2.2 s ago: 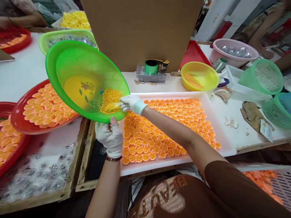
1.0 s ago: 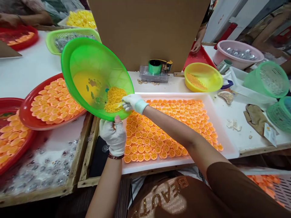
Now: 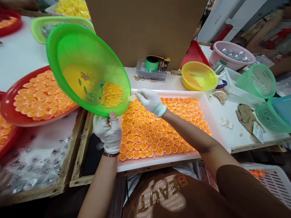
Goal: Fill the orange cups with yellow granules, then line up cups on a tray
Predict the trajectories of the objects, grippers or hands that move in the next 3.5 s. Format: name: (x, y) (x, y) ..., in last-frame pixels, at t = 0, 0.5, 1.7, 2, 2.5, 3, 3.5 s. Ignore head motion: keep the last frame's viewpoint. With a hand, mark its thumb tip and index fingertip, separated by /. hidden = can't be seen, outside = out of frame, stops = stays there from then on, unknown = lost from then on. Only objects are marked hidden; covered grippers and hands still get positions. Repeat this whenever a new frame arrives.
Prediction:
green plastic basin: (88, 71) (90, 74) (91, 71) (90, 72) (94, 70) (96, 70) (89, 72)
small white plastic spoon: (134, 97) (119, 100) (132, 97) (117, 101) (157, 106) (155, 101) (124, 96)
right hand: (137, 94)/(138, 100) (124, 95)/(125, 96) (138, 90)/(137, 93) (120, 96)/(121, 98) (161, 100)/(160, 103) (158, 101)/(156, 103) (126, 91)/(126, 93)

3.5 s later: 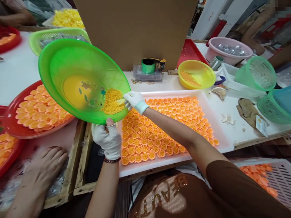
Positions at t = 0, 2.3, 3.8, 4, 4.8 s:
green plastic basin: (84, 82) (126, 98) (123, 103) (128, 100) (141, 101)
small white plastic spoon: (122, 101) (167, 103) (167, 109) (170, 103) (164, 112)
left hand: (109, 120)/(112, 127) (127, 132)/(123, 145) (129, 137)/(127, 149) (133, 135)/(130, 147) (142, 133)/(138, 147)
right hand: (124, 96)/(124, 98) (172, 97)/(172, 100) (172, 108)/(171, 110) (173, 104)/(169, 105) (172, 106)/(171, 109)

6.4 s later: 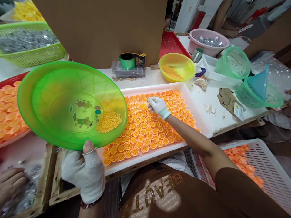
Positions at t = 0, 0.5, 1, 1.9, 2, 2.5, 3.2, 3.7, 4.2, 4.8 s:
green plastic basin: (73, 106) (87, 103) (94, 103) (83, 104) (89, 102) (85, 104) (70, 103) (91, 99) (73, 103) (89, 97)
small white plastic spoon: (145, 105) (140, 104) (126, 117) (135, 104) (131, 105) (127, 111) (136, 100) (122, 116) (140, 101) (124, 106)
left hand: (92, 143)/(92, 159) (99, 139)/(99, 154) (102, 140)/(101, 156) (97, 141)/(95, 157) (100, 139)/(98, 155) (96, 141)/(95, 156) (90, 140)/(91, 156) (103, 136)/(101, 151) (92, 139)/(92, 156) (103, 135)/(100, 152)
right hand: (148, 100)/(148, 103) (145, 98)/(144, 101) (131, 110)/(130, 113) (140, 98)/(139, 101) (135, 101)/(134, 103) (133, 104)/(133, 106) (140, 95)/(138, 98) (127, 110)/(126, 112) (144, 96)/(144, 99) (127, 104)/(127, 106)

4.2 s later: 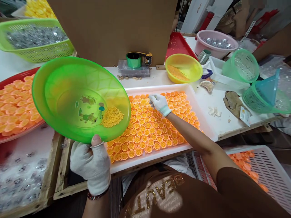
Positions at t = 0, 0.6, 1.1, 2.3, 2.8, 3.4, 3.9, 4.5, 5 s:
green plastic basin: (81, 100) (98, 94) (82, 101) (91, 100) (90, 98) (87, 96) (97, 99) (83, 100) (101, 96)
small white plastic spoon: (145, 101) (130, 105) (132, 104) (121, 119) (133, 96) (128, 99) (126, 115) (141, 96) (129, 105)
left hand: (99, 137)/(98, 153) (109, 133)/(106, 150) (99, 138)/(97, 155) (103, 137)/(101, 153) unknown
right hand: (150, 96)/(149, 99) (133, 103)/(133, 105) (137, 98)/(137, 100) (125, 114)/(124, 116) (137, 90)/(137, 93) (132, 99)/(129, 102) (133, 107)/(132, 110) (144, 92)/(143, 93) (133, 106)/(132, 107)

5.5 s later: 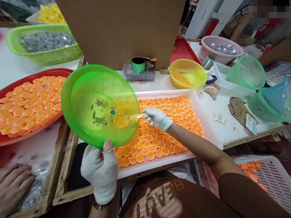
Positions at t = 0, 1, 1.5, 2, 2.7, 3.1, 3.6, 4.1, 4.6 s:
green plastic basin: (100, 107) (113, 103) (104, 107) (109, 105) (116, 103) (104, 104) (154, 70) (199, 40) (208, 50)
small white plastic spoon: (137, 116) (134, 121) (146, 113) (151, 105) (133, 126) (156, 102) (154, 106) (226, 79) (216, 73)
left hand: (110, 143)/(106, 162) (121, 141)/(116, 158) (113, 143)/(111, 160) unknown
right hand: (144, 109)/(144, 112) (139, 117)/(137, 120) (153, 107)/(151, 110) (154, 108)/(151, 107) (141, 119)/(139, 121) (164, 99)/(162, 100) (157, 114)/(155, 112) (238, 80)/(225, 80) (223, 73)/(216, 74)

